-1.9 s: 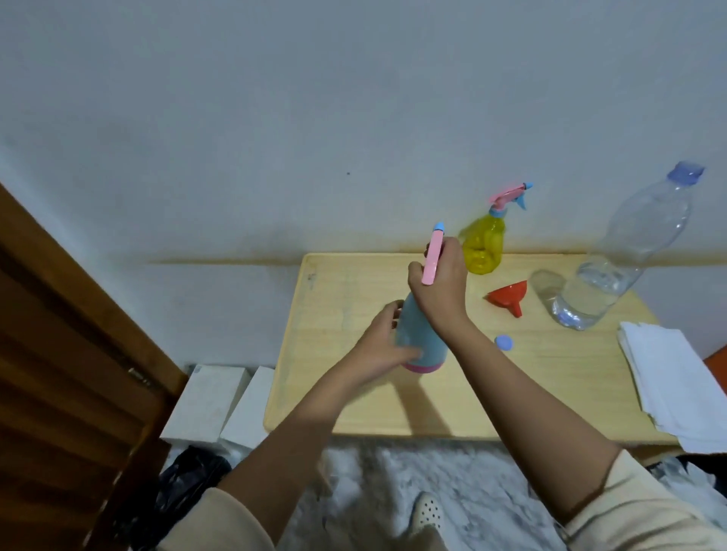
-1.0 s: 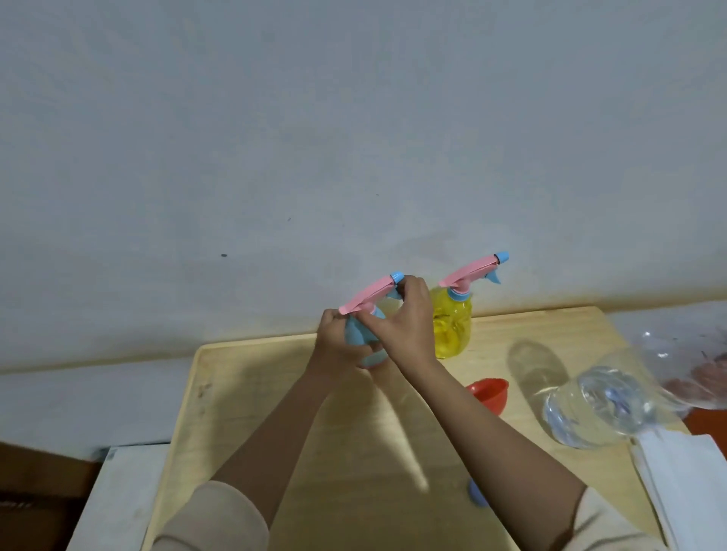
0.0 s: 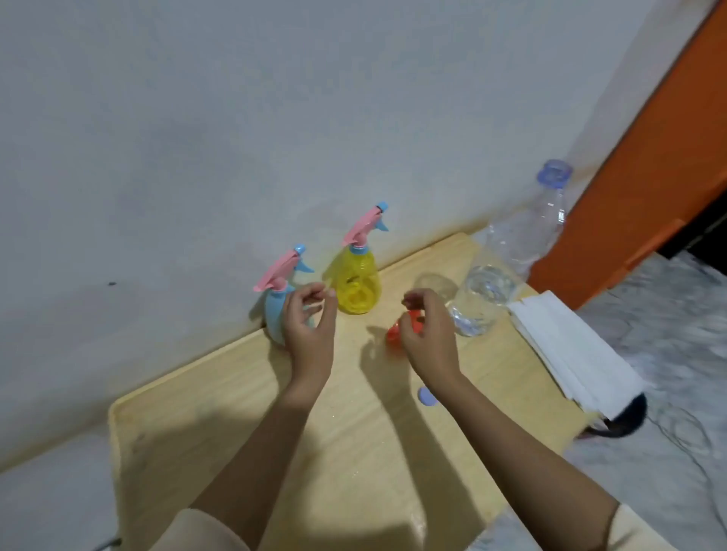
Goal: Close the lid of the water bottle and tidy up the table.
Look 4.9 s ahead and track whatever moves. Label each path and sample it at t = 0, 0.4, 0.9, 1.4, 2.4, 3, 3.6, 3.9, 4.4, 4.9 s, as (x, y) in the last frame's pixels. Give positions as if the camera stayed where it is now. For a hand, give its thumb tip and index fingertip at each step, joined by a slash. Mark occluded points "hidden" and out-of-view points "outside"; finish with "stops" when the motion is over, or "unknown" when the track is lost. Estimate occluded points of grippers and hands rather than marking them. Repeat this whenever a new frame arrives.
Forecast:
blue bottle cap: (427, 395) (430, 395) (488, 369) (570, 167) (557, 166) (556, 164) (556, 168) (564, 166) (561, 169) (544, 173)
red funnel: (401, 329) (401, 329) (401, 329) (401, 329) (401, 329) (401, 329) (401, 329) (401, 329) (401, 329) (416, 330)
left hand: (333, 291)/(326, 286) (570, 249)/(521, 185) (557, 234)/(521, 178) (564, 233)/(523, 176) (549, 237)/(517, 177) (544, 234)/(502, 185) (544, 237)/(501, 186) (542, 240)/(502, 187) (525, 275)/(477, 213) (405, 337)/(424, 305)
right hand: (404, 315)/(402, 298) (438, 400)/(439, 375) (478, 364)/(480, 349) (572, 169)/(566, 145) (544, 169)/(549, 152) (539, 166)/(539, 165) (549, 169)/(534, 160) (541, 171)/(541, 167) (539, 197)/(551, 168) (489, 266)/(533, 217)

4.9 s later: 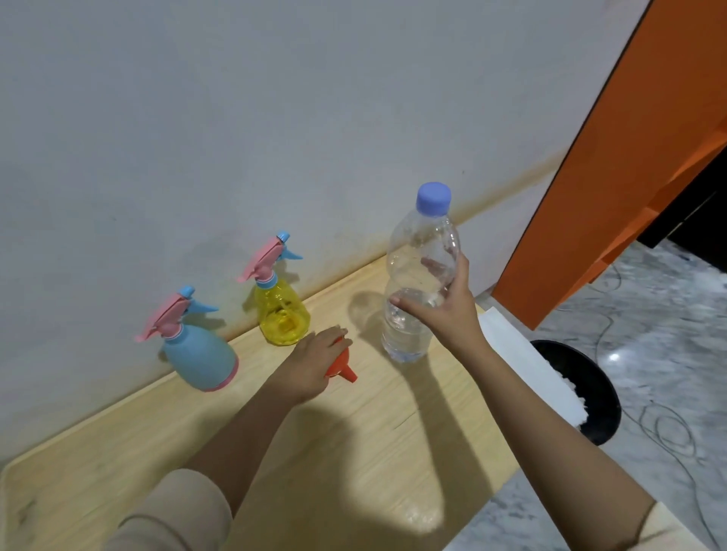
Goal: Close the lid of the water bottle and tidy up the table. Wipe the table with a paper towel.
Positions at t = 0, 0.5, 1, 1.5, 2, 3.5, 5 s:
blue bottle cap: (433, 199) (416, 153) (396, 123) (392, 123) (392, 123) (392, 123) hidden
clear plastic water bottle: (418, 282) (413, 236) (390, 199) (384, 201) stops
red funnel: (340, 364) (345, 299) stops
white paper towel sheet: hidden hidden hidden hidden (512, 374) (525, 293) (321, 400)
left hand: (328, 371)/(350, 334) (362, 307)/(333, 290) (356, 296)/(329, 290) (364, 304)/(329, 297) (396, 460)/(368, 442) (378, 501)/(335, 485) outside
right hand: (391, 301)/(442, 242) (387, 248)/(430, 208) (375, 213)/(407, 174) (424, 237)/(433, 212) (517, 384)/(518, 375) (531, 299)/(531, 305) (298, 431)/(298, 379)

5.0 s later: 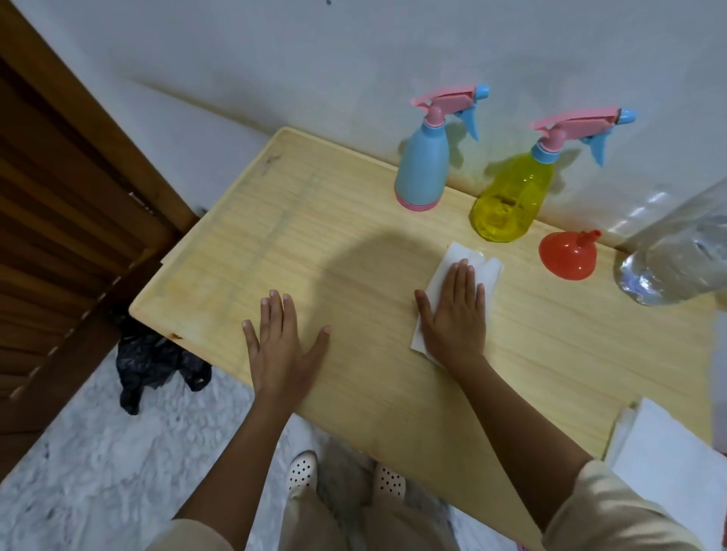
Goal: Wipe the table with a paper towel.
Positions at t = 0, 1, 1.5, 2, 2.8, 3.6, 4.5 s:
white paper towel sheet: (458, 295) (349, 222) (336, 224) (320, 204) (258, 173) (212, 193) (243, 235)
left hand: (324, 325)/(281, 292) (251, 294)/(225, 267) (250, 294)/(225, 266) (249, 294)/(224, 269) (240, 291)/(204, 276) stops
right hand: (422, 291)/(460, 264) (305, 251)/(332, 214) (318, 262)/(344, 224) (291, 250)/(321, 214) (247, 223)/(262, 187) (230, 235)/(221, 208) (256, 276)/(253, 257)

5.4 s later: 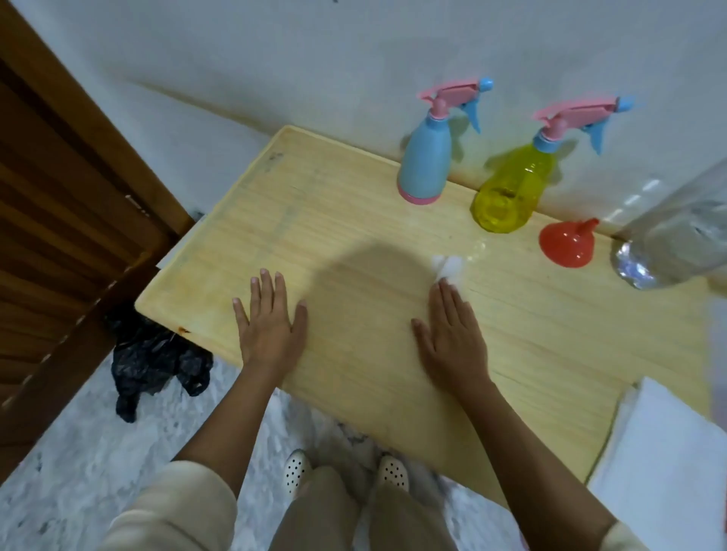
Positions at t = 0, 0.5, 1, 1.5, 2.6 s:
white paper towel sheet: (449, 270) (578, 377) (406, 343) (356, 358) outside
left hand: (301, 300)/(273, 272) (299, 307)/(275, 275) (254, 315)/(246, 277) (239, 318)/(232, 285) (384, 542)/(388, 547)
right hand: (416, 319)/(438, 283) (503, 368)/(557, 374) (340, 338)/(397, 341) (316, 377)/(387, 323) outside

